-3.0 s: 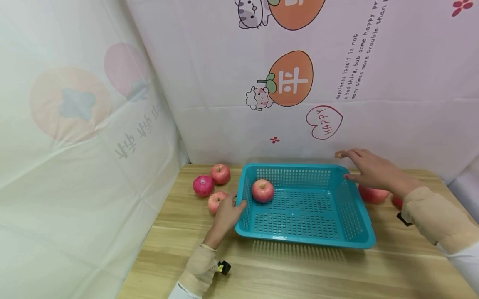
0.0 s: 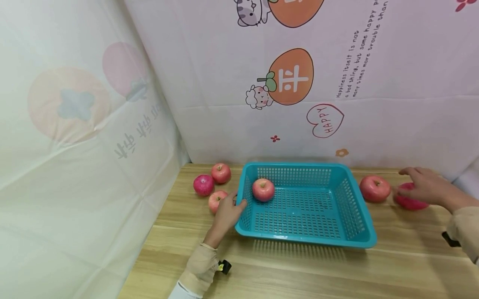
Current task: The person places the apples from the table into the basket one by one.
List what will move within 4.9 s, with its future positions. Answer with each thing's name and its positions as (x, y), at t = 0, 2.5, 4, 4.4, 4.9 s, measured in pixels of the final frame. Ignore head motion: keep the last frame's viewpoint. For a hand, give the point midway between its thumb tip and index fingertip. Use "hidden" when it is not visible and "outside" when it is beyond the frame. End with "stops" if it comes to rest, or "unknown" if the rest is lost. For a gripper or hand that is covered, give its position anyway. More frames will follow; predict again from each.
magenta streaked apple: (412, 197) (408, 194) (403, 183) (402, 181) (399, 181)
right hand: (405, 182) (412, 192) (406, 183) (404, 181) (401, 181)

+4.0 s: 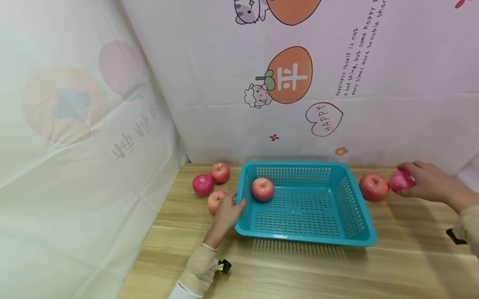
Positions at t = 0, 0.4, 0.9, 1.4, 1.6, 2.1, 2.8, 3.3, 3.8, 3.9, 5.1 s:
magenta streaked apple: (403, 181) (401, 180) (398, 179) (395, 178) (393, 178) (388, 177) (381, 174) (373, 174) (368, 174) (367, 173) (349, 175)
right hand: (405, 181) (404, 179) (401, 179) (396, 178) (394, 177) (390, 177) (381, 175) (373, 174) (368, 174) (367, 175) (349, 176)

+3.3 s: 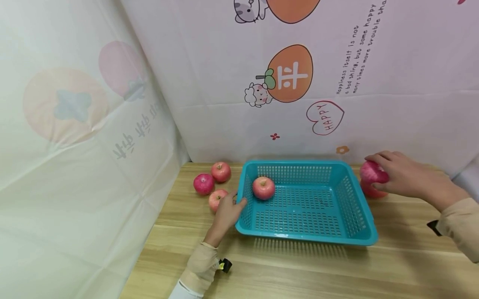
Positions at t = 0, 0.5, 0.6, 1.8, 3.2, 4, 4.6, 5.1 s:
magenta streaked apple: (374, 173) (370, 172) (368, 172) (350, 173) (330, 177) (320, 177) (313, 180) (308, 181)
right hand: (374, 173) (370, 173) (369, 173) (350, 175) (329, 179) (319, 180) (312, 182) (307, 183)

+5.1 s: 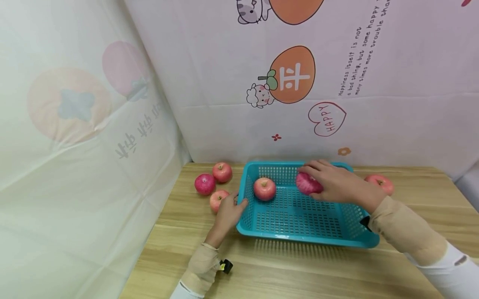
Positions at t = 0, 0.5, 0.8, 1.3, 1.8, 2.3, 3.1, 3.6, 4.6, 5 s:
magenta streaked apple: (309, 183) (303, 185) (298, 186) (291, 188) (285, 192) (280, 197) (274, 204) (271, 207) (268, 211) (266, 213)
right hand: (308, 184) (302, 187) (297, 188) (290, 190) (284, 194) (280, 199) (274, 206) (270, 209) (269, 212) (267, 214)

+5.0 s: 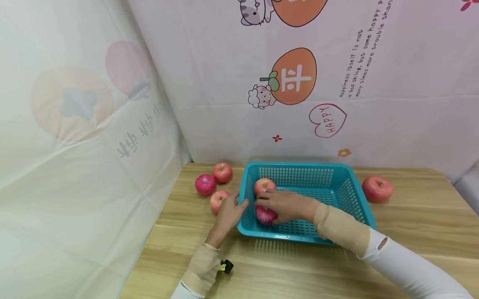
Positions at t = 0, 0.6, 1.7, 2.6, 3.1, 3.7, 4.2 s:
right hand: (268, 215) (266, 217) (270, 213) (287, 203) (302, 199) (320, 194) (333, 190)

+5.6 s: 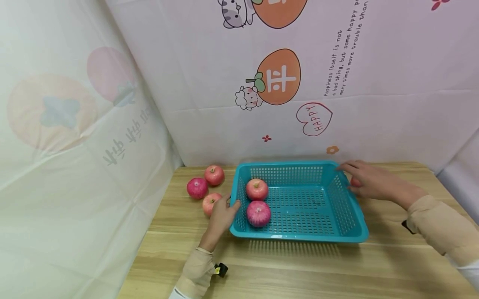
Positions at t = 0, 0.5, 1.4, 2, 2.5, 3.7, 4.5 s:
right hand: (346, 180) (352, 179) (360, 180) stops

